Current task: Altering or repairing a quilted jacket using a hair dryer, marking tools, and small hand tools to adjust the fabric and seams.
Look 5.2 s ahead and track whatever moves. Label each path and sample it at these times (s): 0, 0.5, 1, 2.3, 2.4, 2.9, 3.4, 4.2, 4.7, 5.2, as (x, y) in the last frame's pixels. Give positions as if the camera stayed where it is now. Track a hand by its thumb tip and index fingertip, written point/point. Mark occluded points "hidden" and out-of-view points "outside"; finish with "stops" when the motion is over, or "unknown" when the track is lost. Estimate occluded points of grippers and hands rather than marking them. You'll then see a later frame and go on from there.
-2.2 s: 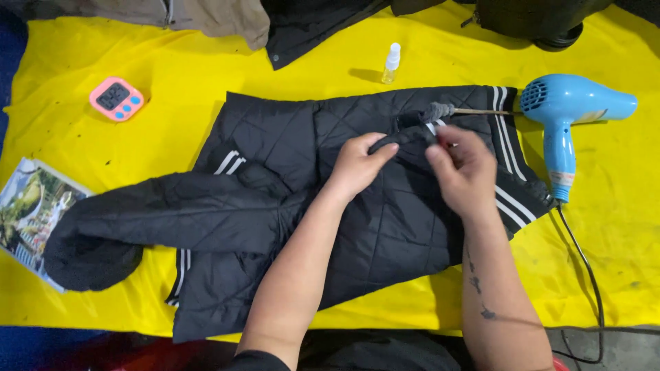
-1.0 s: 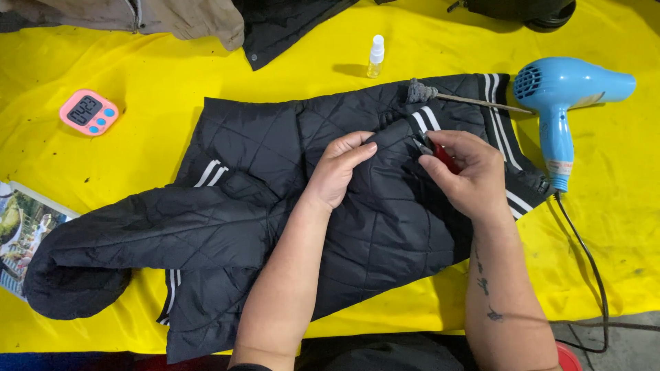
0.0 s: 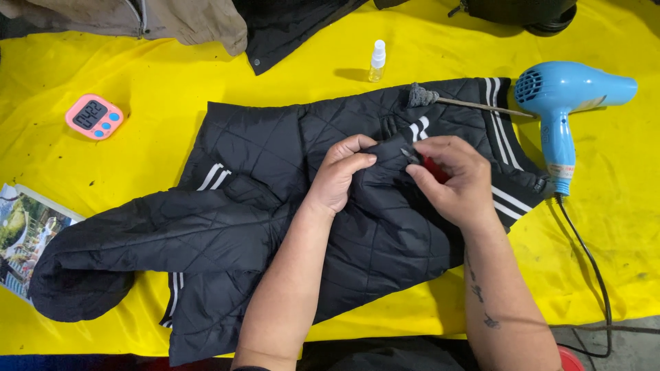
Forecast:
black quilted jacket: (322, 215) (323, 217) (322, 217) (301, 243) (294, 254) (264, 286) (286, 235) (324, 214) (306, 244) (307, 259)
red thread snips: (429, 165) (437, 156) (440, 163) (469, 237) (478, 238) (545, 247) hidden hidden (535, 297) (535, 297)
left hand: (375, 159)/(377, 149) (373, 166)/(370, 156) (373, 169)/(370, 156) (231, 311)/(207, 261) (216, 339)/(193, 299) (70, 290)/(72, 280) (232, 366)/(233, 335) (176, 366)/(172, 339) (204, 268)/(165, 242) (192, 260)/(187, 252)
right hand: (411, 163)/(418, 145) (421, 158)/(427, 141) (420, 158)/(427, 139) (475, 184)/(479, 169) (508, 220)/(515, 207) (538, 136)/(547, 154) (514, 251)/(495, 236) (563, 236)/(570, 222) (506, 278)/(520, 242) (515, 278)/(520, 226)

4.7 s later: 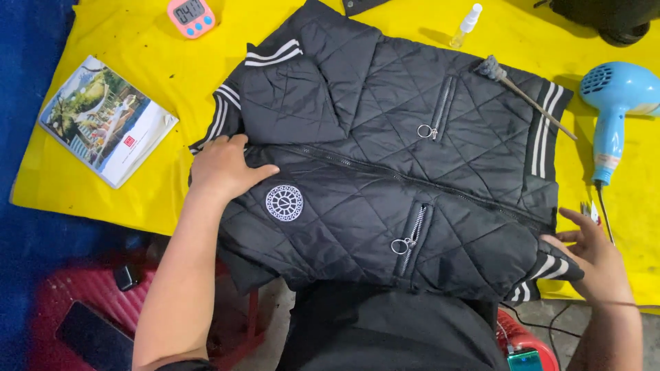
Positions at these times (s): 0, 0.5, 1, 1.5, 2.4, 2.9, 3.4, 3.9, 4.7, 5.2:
black quilted jacket: (376, 165) (386, 168) (392, 174) (392, 165) (380, 159) (375, 162) stops
red thread snips: (592, 218) (592, 218) (592, 218) (592, 218) (592, 218) (592, 218) (601, 221) (603, 238) stops
wooden stick with gray cloth tip: (525, 98) (525, 98) (525, 98) (525, 98) (525, 98) (525, 98) (525, 98) (525, 98) (541, 69) (581, 48)
left hand: (278, 165)/(244, 137) (278, 149)/(266, 147) (223, 159)/(211, 159) (237, 104)/(221, 109) (372, 181)/(358, 136) (333, 168)/(311, 127) (334, 169)/(314, 126) (400, 187)/(391, 142) stops
right hand: (543, 239)/(560, 213) (562, 228)/(576, 186) (640, 221)/(643, 209) (659, 143)/(643, 136) (423, 186)/(450, 141) (507, 142)/(515, 128) (580, 214)/(599, 205) (506, 198)/(534, 171) (527, 80)/(535, 68) (570, 83)/(589, 49)

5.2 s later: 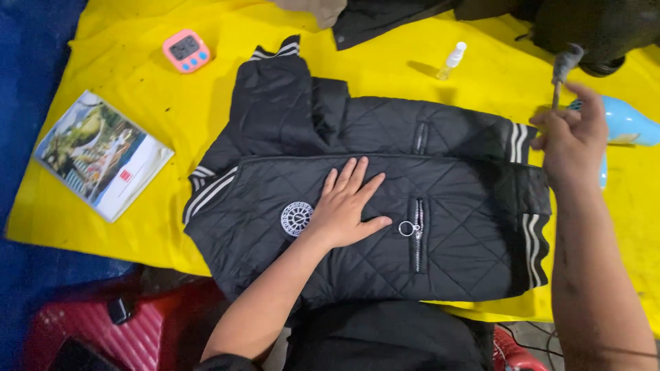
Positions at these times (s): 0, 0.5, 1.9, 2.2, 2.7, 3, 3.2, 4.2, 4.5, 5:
wooden stick with gray cloth tip: (556, 101) (513, 197) (564, 171) (483, 195) (507, 205) (518, 199) (528, 186) (487, 212) (504, 172) (503, 186)
left hand: (389, 218)/(382, 174) (401, 219)/(389, 176) (426, 210)/(421, 171) (425, 209)/(420, 170) (425, 208)/(422, 169) (426, 209)/(423, 171) (427, 206)/(424, 168) (422, 207)/(429, 178) (414, 197)/(428, 177) (414, 197)/(426, 176)
right hand: (549, 119)/(565, 89) (481, 204)/(472, 197) (501, 175)/(512, 169) (438, 198)/(444, 192) (457, 194)/(462, 190) (475, 197)/(481, 193) (490, 188)/(503, 188) (442, 236)/(446, 228) (441, 197)/(447, 190) (439, 202)/(443, 198)

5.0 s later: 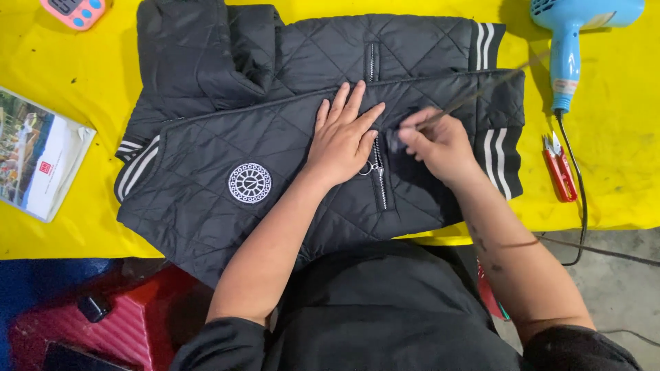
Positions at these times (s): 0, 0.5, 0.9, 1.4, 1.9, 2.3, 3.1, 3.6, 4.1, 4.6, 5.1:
wooden stick with gray cloth tip: (466, 100) (450, 113) (442, 145) (455, 143) (442, 141) (460, 106) (425, 147) (440, 140) (424, 105) (424, 123) (465, 115)
left hand: (373, 132)/(383, 105) (364, 128)/(380, 104) (368, 131)/(381, 105) (368, 132)/(381, 106) (368, 132)/(381, 104) (368, 129)/(381, 104) (359, 122)/(373, 102) (362, 122)/(374, 103) (362, 121)/(373, 104) (372, 129)/(375, 104) (383, 197)/(384, 169)
right hand: (401, 132)/(405, 126) (399, 152)/(400, 147) (392, 193)/(393, 191) (386, 177)/(388, 168) (384, 154)/(387, 144) (393, 133)/(395, 129) (377, 169)/(379, 160) (378, 162)/(380, 151) (384, 156)/(387, 149) (394, 179)/(398, 173) (419, 143)/(420, 142)

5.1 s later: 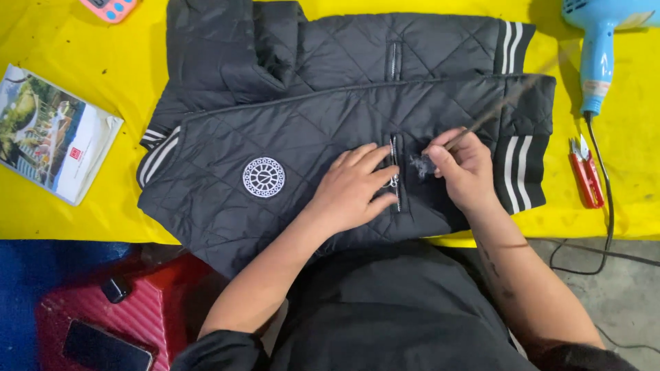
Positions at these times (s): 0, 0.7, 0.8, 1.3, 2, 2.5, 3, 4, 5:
wooden stick with gray cloth tip: (483, 118) (391, 125) (398, 125) (383, 66) (437, 99) (469, 109) (464, 170) (454, 147) (479, 127)
left hand: (394, 199)/(396, 171) (394, 170)/(387, 154) (392, 192)/(375, 144) (401, 202)/(375, 140) (393, 184)/(393, 145) (395, 145)/(395, 114) (399, 129)/(398, 122) (397, 126)/(397, 116) (395, 122)/(397, 114)
right hand: (433, 146)/(434, 145) (398, 174)/(400, 168) (400, 173)/(402, 171) (387, 125)/(395, 120) (427, 131)/(416, 137) (443, 148)/(421, 153) (410, 199)/(407, 197) (408, 154)/(406, 149) (434, 139)/(425, 142)

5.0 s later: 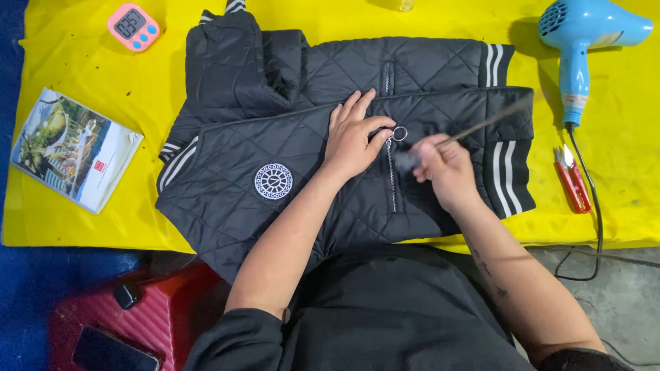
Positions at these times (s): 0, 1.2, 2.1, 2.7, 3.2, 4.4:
wooden stick with gray cloth tip: (466, 133) (459, 115) (442, 153) (475, 184) (430, 206) (466, 155)
left hand: (390, 131)/(392, 124) (382, 125)/(391, 117) (385, 128)/(388, 107) (386, 129)/(385, 113) (405, 165)/(403, 126) (398, 162)/(396, 123)
right hand: (426, 145)/(418, 149) (409, 126)/(402, 127) (396, 197)/(399, 202) (429, 199)/(428, 193) (405, 190)/(406, 186) (426, 164)/(431, 155)

